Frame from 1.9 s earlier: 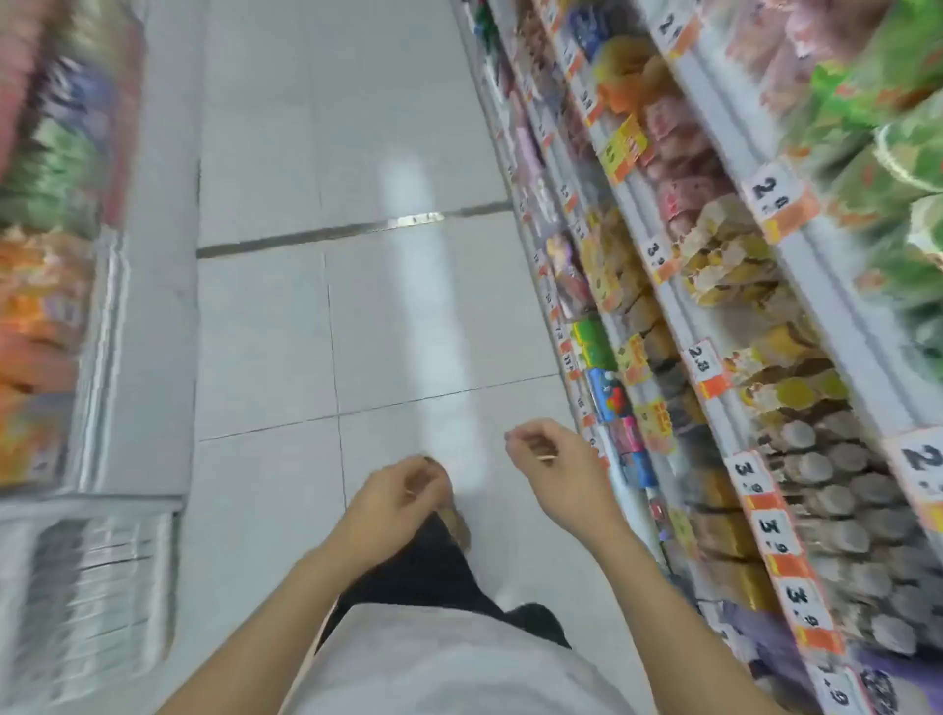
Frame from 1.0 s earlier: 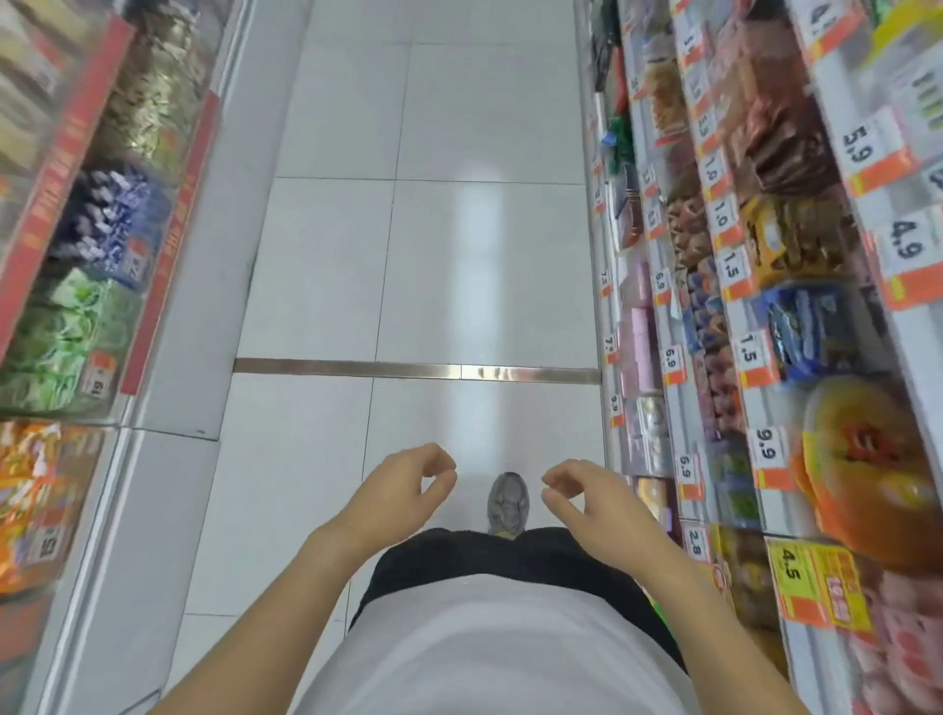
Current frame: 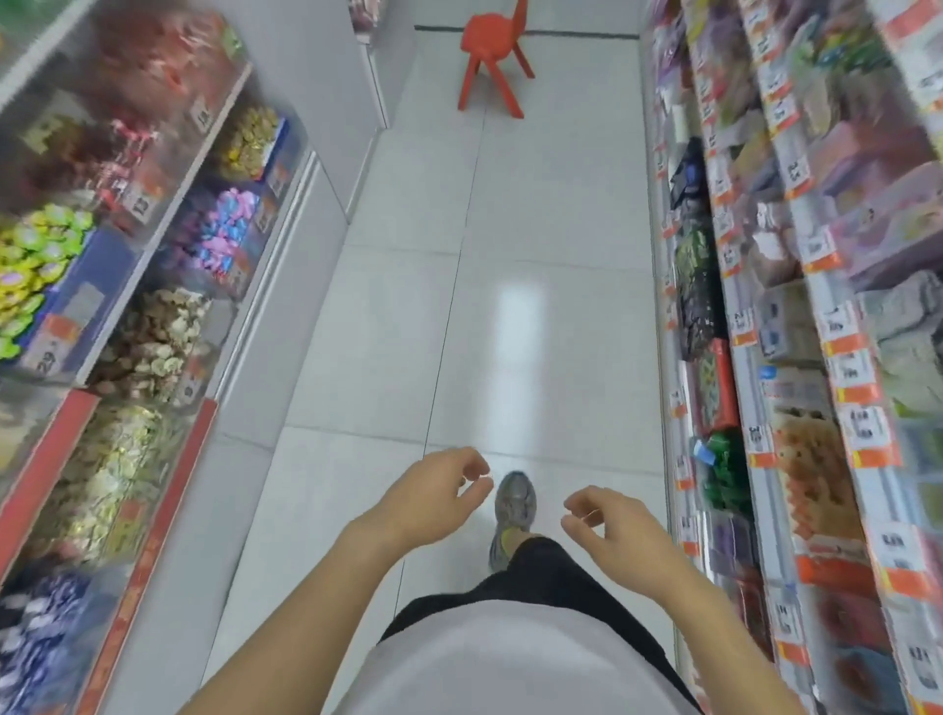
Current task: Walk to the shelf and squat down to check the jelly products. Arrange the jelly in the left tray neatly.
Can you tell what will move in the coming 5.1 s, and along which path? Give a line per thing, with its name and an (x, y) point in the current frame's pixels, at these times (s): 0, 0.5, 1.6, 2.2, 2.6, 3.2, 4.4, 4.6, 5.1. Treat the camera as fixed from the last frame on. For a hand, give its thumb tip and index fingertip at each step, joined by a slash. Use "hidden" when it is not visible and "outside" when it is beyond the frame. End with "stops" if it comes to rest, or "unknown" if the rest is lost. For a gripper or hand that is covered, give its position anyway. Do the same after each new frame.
left hand: (488, 478)/(487, 476) (450, 193)/(448, 207) outside outside outside outside outside outside outside
right hand: (565, 516)/(565, 510) (511, 153)/(510, 158) outside outside outside outside outside outside outside/(357, 1)

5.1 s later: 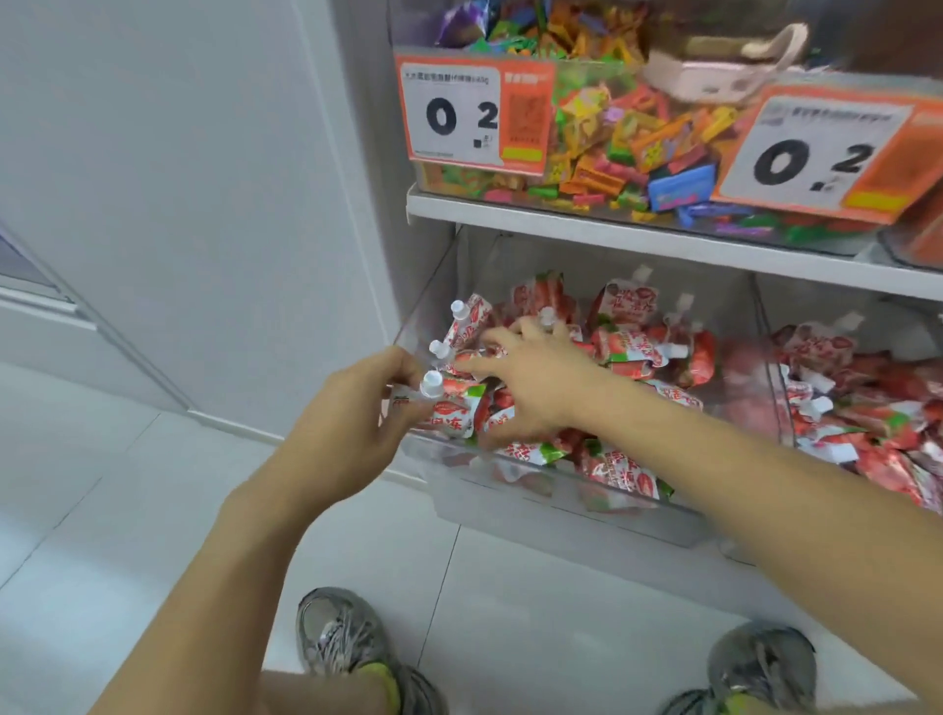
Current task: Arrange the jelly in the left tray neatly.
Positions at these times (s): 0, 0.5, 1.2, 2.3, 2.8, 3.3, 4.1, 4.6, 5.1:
red and white jelly pouch: (439, 413) (427, 413) (410, 416) (417, 413) (383, 416) (387, 411) (330, 418) (354, 394) (366, 389)
red and white jelly pouch: hidden hidden hidden (503, 350) (457, 377) (462, 374) (459, 409) (459, 393) (444, 411)
left hand: (430, 399)/(422, 395) (402, 400)/(405, 396) (388, 403)/(384, 398) (399, 400)/(394, 394) (367, 401)/(372, 387) (369, 390)/(369, 386) (306, 388)/(310, 387) (321, 365)/(327, 362) (337, 361)/(343, 359)
right hand: (480, 447)/(456, 361) (498, 390)/(505, 377) (467, 427)/(438, 377) (540, 335)/(519, 319) (454, 411)/(432, 354) (441, 387)/(460, 364) (457, 440)/(440, 411) (433, 386)/(465, 360) (430, 430)/(426, 386)

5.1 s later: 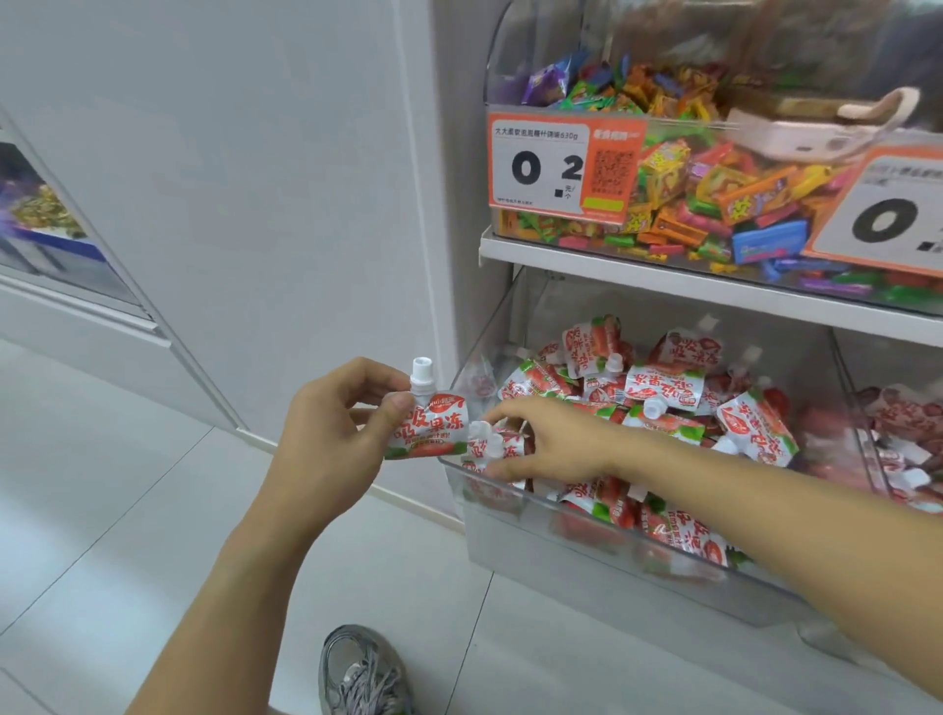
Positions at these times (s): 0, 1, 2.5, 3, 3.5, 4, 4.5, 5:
red and white jelly pouch: (427, 423) (513, 469) (507, 474) (506, 476) (514, 479) stops
red and white jelly pouch: (498, 451) (525, 449) (500, 446) (498, 444) (504, 448) stops
red and white jelly pouch: hidden (519, 405) (508, 421) stops
red and white jelly pouch: hidden (545, 372) (515, 389) (510, 411) (517, 398) stops
red and white jelly pouch: hidden hidden (564, 435) (564, 435) (569, 431) (554, 347) (540, 364) (534, 351)
left hand: (404, 393)/(411, 392) (530, 466)/(528, 437) (510, 457)/(462, 404) (513, 456)/(464, 410) (541, 423)/(481, 337) (511, 408)/(483, 339) stops
right hand: (484, 470)/(480, 424) (510, 414)/(504, 397) (502, 403)/(523, 372) (531, 434)/(498, 397) (577, 482)/(528, 389) (563, 344)/(553, 332) (545, 387)/(526, 340) (528, 372)/(531, 337)

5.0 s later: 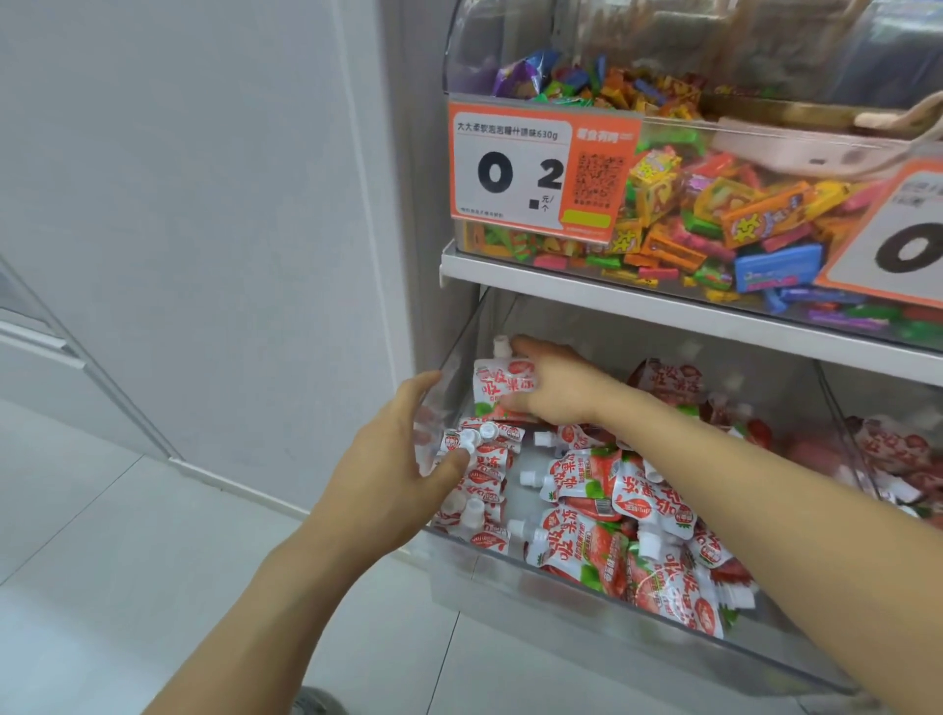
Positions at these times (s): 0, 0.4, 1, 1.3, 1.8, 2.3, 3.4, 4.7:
red and white jelly pouch: (504, 385) (499, 405) stops
red and white jelly pouch: hidden hidden hidden (523, 385) (530, 390) (498, 385) stops
red and white jelly pouch: hidden hidden hidden hidden hidden hidden (580, 405) (556, 387)
right hand: (497, 403)/(500, 362) (484, 394)/(500, 377) (530, 386)/(506, 360) (512, 404)/(514, 356) (505, 423)/(524, 391) (493, 383)/(511, 380) (565, 420)/(563, 382) (570, 380)/(549, 358)

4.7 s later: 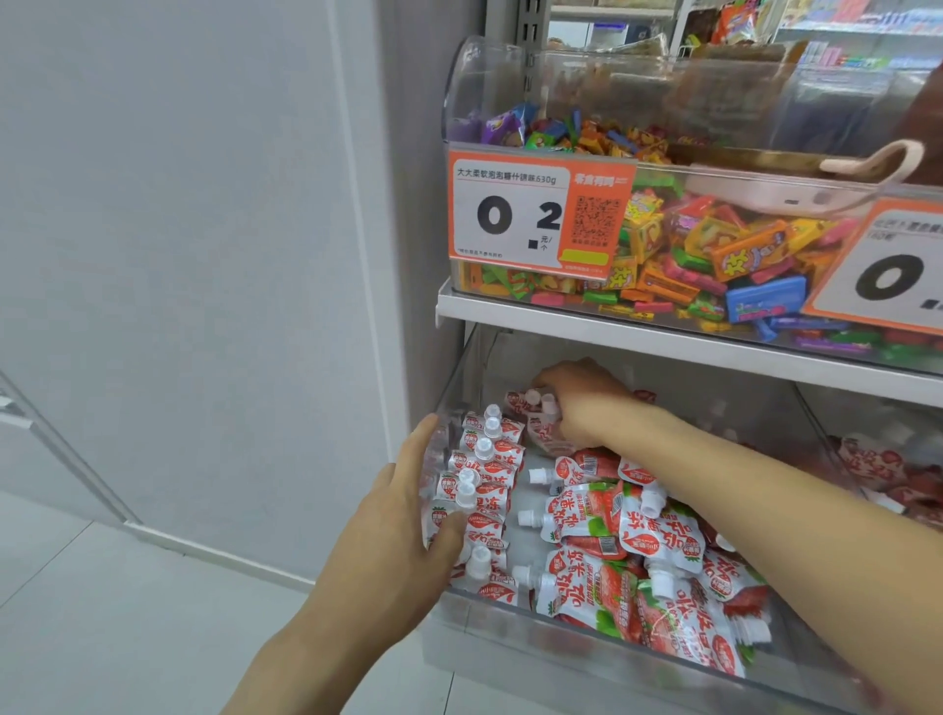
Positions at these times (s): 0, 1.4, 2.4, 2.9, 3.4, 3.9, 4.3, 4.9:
red and white jelly pouch: (545, 422) (495, 402) (506, 395) stops
red and white jelly pouch: (589, 591) (589, 591) (589, 591) (598, 586) (595, 554) (593, 557) (566, 549) (527, 536)
red and white jelly pouch: hidden hidden (660, 450) (695, 483) (682, 499) (674, 506) (669, 494) (661, 479)
left hand: (471, 502)/(435, 405) (477, 515)/(438, 402) (528, 491)/(526, 454) (647, 633)/(582, 504) (620, 591)/(606, 532) (617, 571)/(575, 535) (567, 506)/(544, 518) (526, 477)/(513, 479)
right hand: (562, 414)/(538, 393) (493, 409)/(498, 384) (660, 620)/(609, 529) (713, 527)/(690, 433) (681, 532)/(662, 467) (689, 477)/(658, 462) (648, 580)/(622, 484) (654, 532)/(644, 446)

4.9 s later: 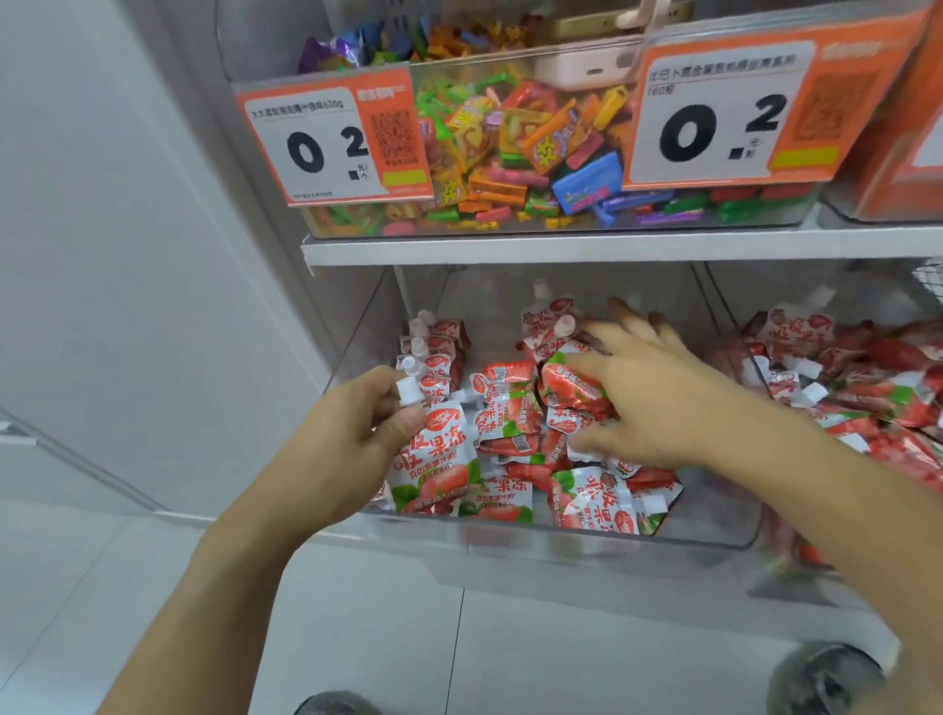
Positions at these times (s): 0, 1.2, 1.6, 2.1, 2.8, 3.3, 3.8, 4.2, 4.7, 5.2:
red and white jelly pouch: (432, 456) (409, 470) (412, 466) (406, 466) (426, 469) (419, 482) (381, 451) (392, 440) (501, 455) (492, 480)
red and white jelly pouch: (572, 383) (530, 372) (498, 410) (482, 425) (448, 433) (412, 430) (396, 406) (397, 394) (499, 431) (488, 447)
left hand: (423, 403)/(416, 407) (402, 413)/(393, 426) (406, 413)/(404, 422) (396, 415)/(398, 422) (430, 426)/(442, 418) (419, 436)/(424, 391) (360, 409)/(368, 382) (375, 397)/(378, 374) (499, 434)/(509, 407) (503, 473)/(460, 475)
right hand: (567, 433)/(558, 355) (555, 332)/(507, 333) (508, 408)/(521, 378) (491, 440)/(468, 417) (446, 334)/(439, 395) (439, 387)/(422, 391) (494, 514)/(490, 443) (479, 481)/(466, 481) (496, 484)/(477, 403) (507, 478)/(477, 439)

